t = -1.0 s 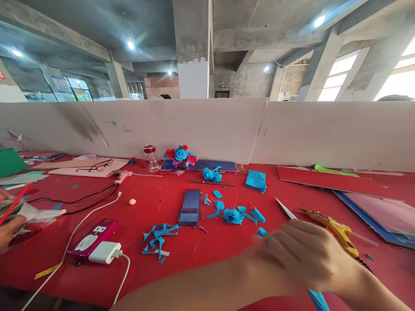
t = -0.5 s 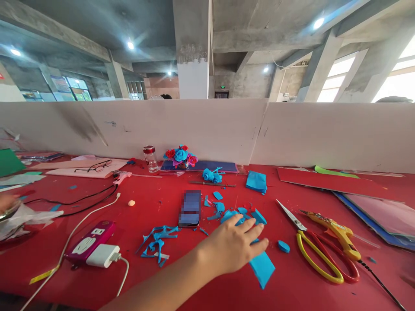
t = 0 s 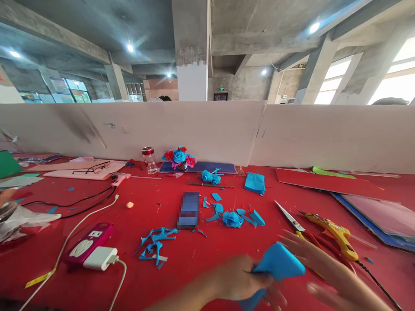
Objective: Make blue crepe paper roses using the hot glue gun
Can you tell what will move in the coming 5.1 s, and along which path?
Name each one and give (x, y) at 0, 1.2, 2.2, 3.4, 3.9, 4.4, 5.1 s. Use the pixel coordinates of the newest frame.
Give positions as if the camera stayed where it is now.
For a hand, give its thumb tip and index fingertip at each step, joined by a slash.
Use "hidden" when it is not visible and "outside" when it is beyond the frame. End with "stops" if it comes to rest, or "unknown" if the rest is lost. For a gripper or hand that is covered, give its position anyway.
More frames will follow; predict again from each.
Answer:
blue crepe paper strip: (276, 266) (261, 249) (274, 240) (259, 266) (259, 266) (261, 259) (266, 250)
blue paper rose on wire stem: (232, 219) (232, 219) (232, 219) (236, 183) (245, 182) (249, 177) (264, 170)
left hand: (280, 276)/(290, 292) (247, 208)/(246, 215) (233, 207)/(238, 213) (238, 197)/(238, 197) (244, 203)/(245, 206) (248, 210)/(248, 211) (210, 188)/(211, 203)
right hand: (288, 269)/(278, 249) (246, 209)/(244, 218) (257, 204)/(258, 210) (234, 228)/(234, 235) (237, 225)/(235, 230) (243, 218)/(239, 223) (254, 210)/(250, 212)

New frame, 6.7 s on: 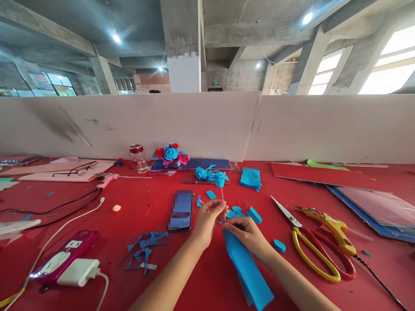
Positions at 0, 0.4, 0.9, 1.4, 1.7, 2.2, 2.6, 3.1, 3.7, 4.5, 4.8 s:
blue crepe paper strip: (248, 270) (243, 246) (248, 240) (245, 241) (247, 241) (248, 241) (249, 242) (247, 243) (241, 244) (239, 246) (243, 247)
blue paper rose on wire stem: (220, 179) (225, 181) (240, 191) (240, 191) (245, 196) (243, 197) (240, 195) (239, 196) (236, 194) (241, 199) (241, 199)
left hand: (226, 203)/(227, 204) (225, 204)/(226, 207) (231, 209)/(231, 215) (230, 211)/(229, 217) (232, 213)/(232, 219) (231, 212)/(227, 211) (237, 218)/(233, 215) (231, 211)/(230, 216) (230, 209)/(229, 215) (234, 214)/(231, 221) (237, 215)/(233, 222)
right hand: (223, 224)/(223, 233) (234, 214)/(232, 213) (239, 210)/(233, 214) (234, 209)/(231, 216) (235, 209)/(234, 218) (234, 211)/(230, 214) (235, 210)/(230, 214) (235, 211)/(232, 218) (238, 208)/(240, 212) (236, 210)/(235, 217) (235, 209)/(236, 218)

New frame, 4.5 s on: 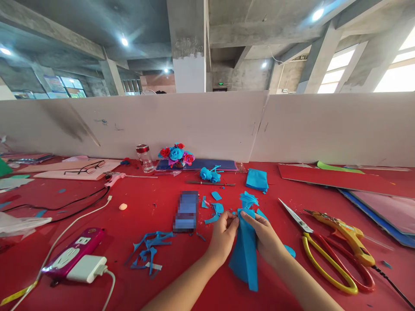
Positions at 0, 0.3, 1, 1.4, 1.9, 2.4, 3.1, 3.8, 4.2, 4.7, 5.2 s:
blue crepe paper strip: (246, 250) (250, 250) (256, 255) (255, 257) (255, 256) (256, 257) (256, 257) (256, 256) (256, 254) (251, 255) (259, 252)
left hand: (241, 216)/(237, 223) (243, 217)/(239, 224) (241, 218)/(242, 216) (241, 220)/(243, 217) (240, 219)/(242, 218) (241, 220)/(245, 220) (243, 220)/(246, 220) (242, 218)/(242, 217) (240, 217)/(241, 216) (239, 220)/(244, 219) (247, 221)/(247, 223)

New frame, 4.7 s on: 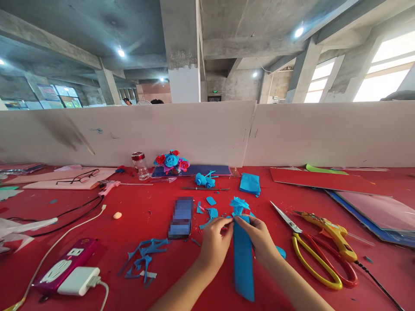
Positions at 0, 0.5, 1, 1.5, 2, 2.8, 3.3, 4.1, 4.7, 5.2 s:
blue crepe paper strip: (244, 257) (251, 254) (252, 257) (252, 257) (252, 261) (252, 255) (252, 255) (251, 256) (253, 258) (247, 259)
blue paper rose on wire stem: (239, 206) (242, 204) (239, 203) (236, 205) (235, 208) (230, 205) (229, 205) (230, 204) (227, 205) (225, 203)
left hand: (232, 224)/(237, 222) (239, 224)/(240, 226) (241, 225)/(238, 226) (239, 220)/(236, 224) (235, 220)/(239, 224) stops
right hand: (237, 215)/(238, 222) (240, 213)/(240, 219) (238, 215)/(240, 222) (237, 215)/(238, 224) (234, 218)/(236, 226) (235, 217)/(234, 223) (235, 218)/(236, 224) (235, 219)/(233, 225) (234, 222)/(235, 227) (230, 228)/(230, 225)

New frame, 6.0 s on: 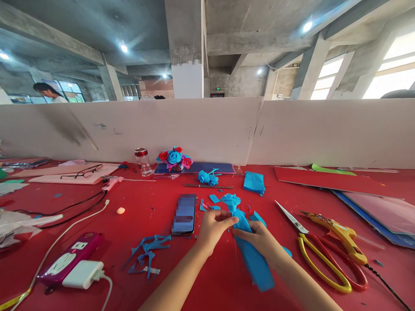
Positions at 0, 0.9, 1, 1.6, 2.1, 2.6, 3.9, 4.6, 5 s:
blue crepe paper strip: (254, 256) (249, 251) (249, 251) (249, 254) (247, 251) (246, 250) (243, 248) stops
blue paper rose on wire stem: (231, 202) (235, 202) (235, 202) (230, 200) (234, 200) (228, 200) (230, 195) (227, 192) (226, 193)
left hand: (240, 217)/(237, 218) (238, 214)/(237, 218) (238, 214)/(238, 221) (237, 213)/(235, 223) stops
right hand: (231, 231)/(240, 238) (231, 230)/(233, 241) (231, 230)/(232, 240) (231, 227)/(228, 237) stops

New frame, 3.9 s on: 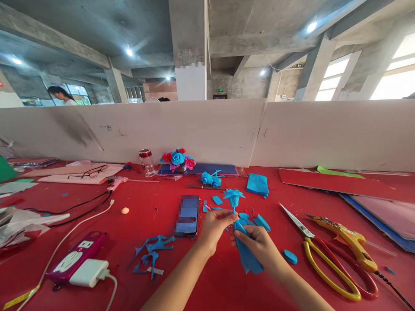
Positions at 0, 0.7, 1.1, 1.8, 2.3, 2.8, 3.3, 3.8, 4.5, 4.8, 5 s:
blue crepe paper strip: (247, 251) (247, 249) (246, 248) (245, 247) (247, 249) (245, 244) (239, 240) (240, 241) (243, 230) (243, 225) (245, 221)
blue paper rose on wire stem: (233, 197) (231, 194) (230, 195) (228, 192) (229, 190) (227, 188) (220, 192) (224, 187) (228, 181) (226, 183) (235, 179)
left hand: (239, 214)/(238, 216) (238, 212)/(240, 216) (238, 214)/(237, 217) (239, 215)/(239, 218) (239, 216)/(243, 217) (236, 211)/(239, 214) (234, 211)/(232, 215) (234, 210)/(235, 211) (240, 214)/(243, 215) (239, 217)/(240, 228) (226, 206)/(226, 222)
right hand: (234, 229)/(233, 240) (236, 228)/(231, 238) (233, 229)/(231, 238) (235, 228)/(231, 235) (238, 229)/(232, 236) (236, 229)/(232, 240) (232, 231)/(230, 242) (236, 230)/(231, 240) (239, 226)/(233, 231) (237, 226)/(232, 228) (241, 222)/(237, 226)

